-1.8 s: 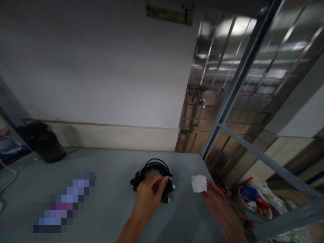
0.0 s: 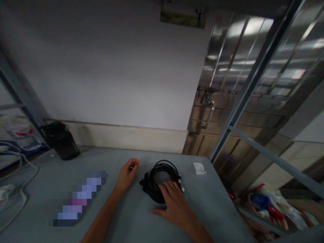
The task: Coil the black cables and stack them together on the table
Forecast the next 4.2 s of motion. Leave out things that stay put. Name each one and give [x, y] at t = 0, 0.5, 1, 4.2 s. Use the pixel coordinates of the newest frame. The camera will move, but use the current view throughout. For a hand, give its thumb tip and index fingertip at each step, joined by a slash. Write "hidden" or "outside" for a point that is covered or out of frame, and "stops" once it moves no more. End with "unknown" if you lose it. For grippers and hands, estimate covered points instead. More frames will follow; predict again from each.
black cable: [161, 180] [173, 168] [171, 170] [142, 203]
left hand: [139, 163]/[139, 165] [140, 160]/[139, 165] [139, 161]/[140, 166] outside/[126, 239]
right hand: [150, 214]/[157, 187] [169, 182]/[172, 176] [175, 171]/[176, 175] [143, 214]/[141, 214]

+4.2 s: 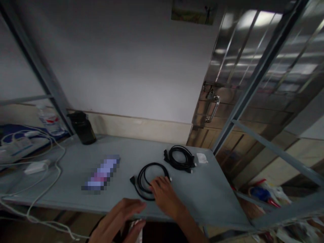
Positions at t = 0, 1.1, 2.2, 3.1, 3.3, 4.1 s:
black cable: [151, 180] [149, 165] [150, 170] stops
black cable: [179, 157] [179, 157] [179, 157] [179, 157] [181, 154] [193, 142]
left hand: [133, 219]/[141, 199] [159, 194]/[167, 190] [144, 163]/[148, 158] [144, 159]/[147, 157] [142, 155]/[143, 154] [139, 153]/[139, 153]
right hand: [152, 188]/[150, 188] [147, 172]/[149, 170] [156, 164]/[155, 156] [161, 155]/[159, 152] [165, 156]/[168, 150] [208, 129]/[203, 135]

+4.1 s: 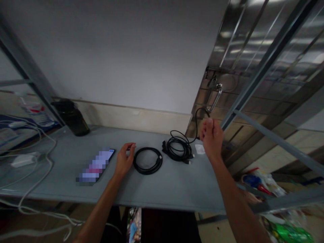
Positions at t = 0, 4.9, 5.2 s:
black cable: [193, 134] [176, 182] [173, 177]
left hand: [134, 145]/[135, 145] [186, 190]/[184, 193] [186, 188]/[182, 202]
right hand: [210, 119]/[204, 126] [158, 209]/[159, 197] [164, 198]/[165, 194]

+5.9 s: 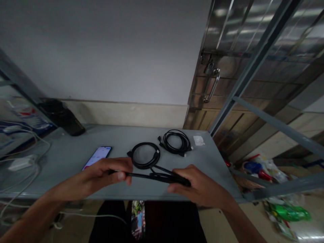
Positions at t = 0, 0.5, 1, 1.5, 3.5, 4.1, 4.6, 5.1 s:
black cable: [161, 177] [151, 167] [145, 152] [141, 157] [141, 153] stops
black cable: [175, 142] [175, 142] [175, 142] [175, 142] [175, 142] [175, 142] [174, 138] [185, 115]
left hand: [130, 174]/[132, 186] [151, 177]/[149, 171] [139, 171]/[140, 168] [132, 171]/[138, 163] [123, 165]/[127, 160] [131, 166]/[131, 158] [135, 169]/[132, 158] [135, 168]/[131, 157]
right hand: [164, 189]/[179, 192] [148, 176]/[167, 185] [144, 176]/[150, 168] [141, 176]/[144, 163] unknown

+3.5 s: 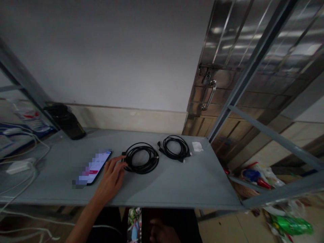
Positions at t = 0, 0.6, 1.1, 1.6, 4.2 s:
black cable: [175, 147] [175, 147] [173, 143] [185, 121] [141, 198]
left hand: [123, 169]/[127, 165] [131, 171]/[131, 162] [134, 174]/[132, 162] [134, 173]/[131, 162] [121, 193]/[128, 188]

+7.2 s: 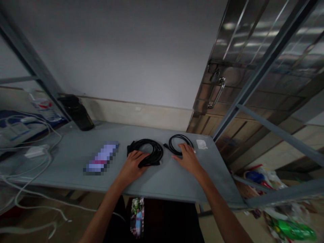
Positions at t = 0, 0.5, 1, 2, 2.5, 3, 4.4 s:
black cable: [180, 144] [183, 143] [182, 152] [199, 174] [206, 175] [209, 203] [143, 149]
left hand: [149, 164]/[150, 155] [149, 162]/[147, 152] [160, 175]/[159, 159] [79, 143]/[91, 139] [75, 143]/[86, 139] [144, 163]/[149, 161] [137, 152]/[132, 141]
right hand: [174, 154]/[177, 146] [178, 148]/[179, 151] [187, 152]/[184, 159] unknown

